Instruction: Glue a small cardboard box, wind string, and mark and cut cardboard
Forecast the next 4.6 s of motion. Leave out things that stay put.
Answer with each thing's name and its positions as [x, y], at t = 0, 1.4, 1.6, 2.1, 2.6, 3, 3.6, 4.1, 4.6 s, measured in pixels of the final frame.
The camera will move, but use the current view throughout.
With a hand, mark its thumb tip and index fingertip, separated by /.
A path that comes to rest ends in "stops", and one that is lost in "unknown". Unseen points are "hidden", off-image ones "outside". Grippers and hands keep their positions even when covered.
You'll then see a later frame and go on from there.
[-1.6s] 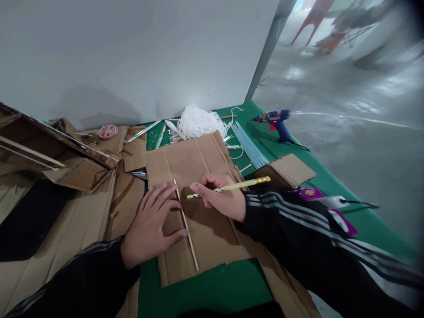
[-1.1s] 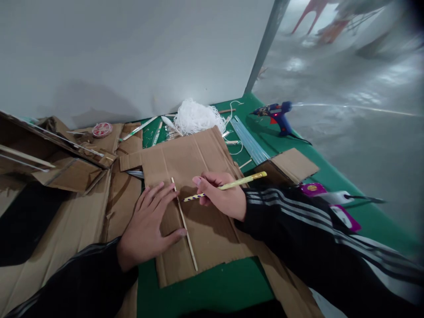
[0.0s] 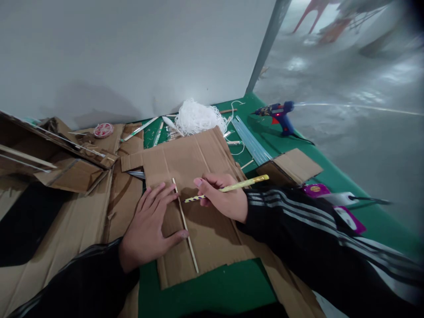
yellow patterned pen: [225, 189] [223, 190] [223, 191] [223, 193] [223, 193] [238, 209] [235, 216] stops
right hand: [195, 180]/[202, 197] [192, 183]/[200, 198] [192, 184]/[200, 199] [191, 188]/[201, 205] [191, 193]/[203, 209] [200, 201]/[209, 212] [199, 214]/[212, 222] [199, 216]/[214, 227] [200, 218]/[213, 228]

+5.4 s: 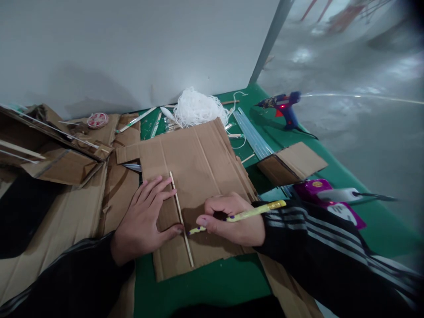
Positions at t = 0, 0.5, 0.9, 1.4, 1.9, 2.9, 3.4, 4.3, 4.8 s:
yellow patterned pen: [235, 217] [236, 213] [236, 214] [236, 217] [234, 229] [234, 221] [234, 229] [231, 202] [229, 206]
thin wooden stick: [181, 218] [181, 218] [181, 219] [181, 218] [181, 218] [181, 218] [181, 217] [171, 223] [169, 222]
left hand: [181, 225]/[176, 193] [181, 226]/[176, 193] [180, 226]/[175, 193] [180, 225]/[175, 193] [180, 226]/[175, 192] [180, 225]/[176, 193] [180, 225]/[176, 193] [172, 228]/[172, 202] [170, 229]/[170, 203]
right hand: [197, 216]/[211, 226] [199, 208]/[205, 217] [198, 211]/[208, 224] [197, 220]/[212, 233] [196, 233]/[218, 241] [196, 226]/[214, 237] [196, 238]/[219, 244] [192, 203]/[214, 216] [191, 204]/[209, 218]

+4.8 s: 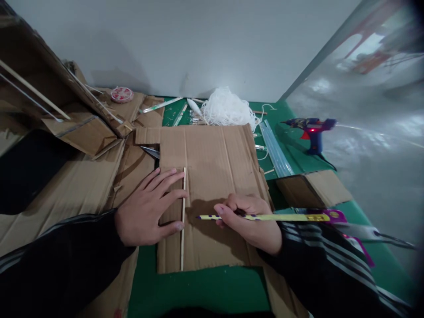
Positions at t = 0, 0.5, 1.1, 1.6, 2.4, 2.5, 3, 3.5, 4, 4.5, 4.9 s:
yellow patterned pen: [258, 217] [257, 214] [249, 178] [247, 183] [248, 184] [248, 184] [254, 191] [251, 194] [252, 195] [254, 195] [254, 207]
right hand: [215, 205]/[230, 224] [216, 197]/[221, 209] [212, 166]/[219, 182] [209, 170]/[217, 186] [209, 173]/[220, 189] [208, 175]/[220, 190] [215, 178]/[226, 197] [212, 183]/[223, 201] [212, 186]/[226, 203] [215, 186]/[227, 205] [214, 192]/[222, 210]

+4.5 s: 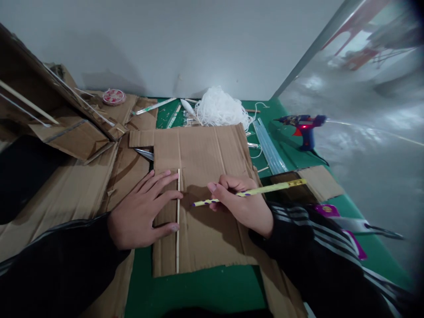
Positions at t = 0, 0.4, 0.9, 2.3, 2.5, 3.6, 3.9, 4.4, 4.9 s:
yellow patterned pen: [246, 193] [247, 206] [247, 206] [251, 220] [251, 221] [250, 224] [256, 236] [255, 238] [254, 242]
right hand: [208, 186]/[221, 205] [208, 192]/[217, 210] [207, 193]/[220, 212] [209, 202]/[218, 220] [208, 205]/[221, 228] [209, 211]/[228, 233] [213, 216]/[229, 242] [211, 220]/[222, 244] [210, 227]/[232, 251]

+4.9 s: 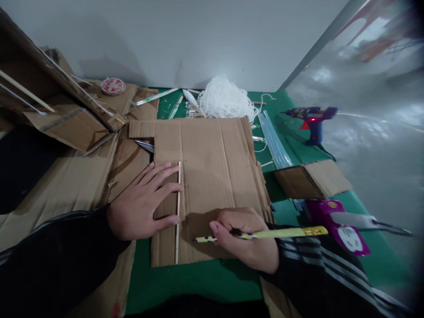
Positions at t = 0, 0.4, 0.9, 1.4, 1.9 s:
yellow patterned pen: [257, 235] [259, 233] [257, 239] [280, 235] [312, 251]
thin wooden stick: [178, 211] [178, 211] [178, 211] [177, 212] [144, 210]
left hand: [179, 218]/[181, 191] [178, 217]/[181, 191] [178, 217]/[181, 191] [176, 216]/[181, 191] [150, 189]/[159, 189]
right hand: [212, 219]/[233, 243] [213, 220]/[236, 242] [211, 226]/[238, 245] [242, 222]/[233, 239] [311, 230]/[280, 213]

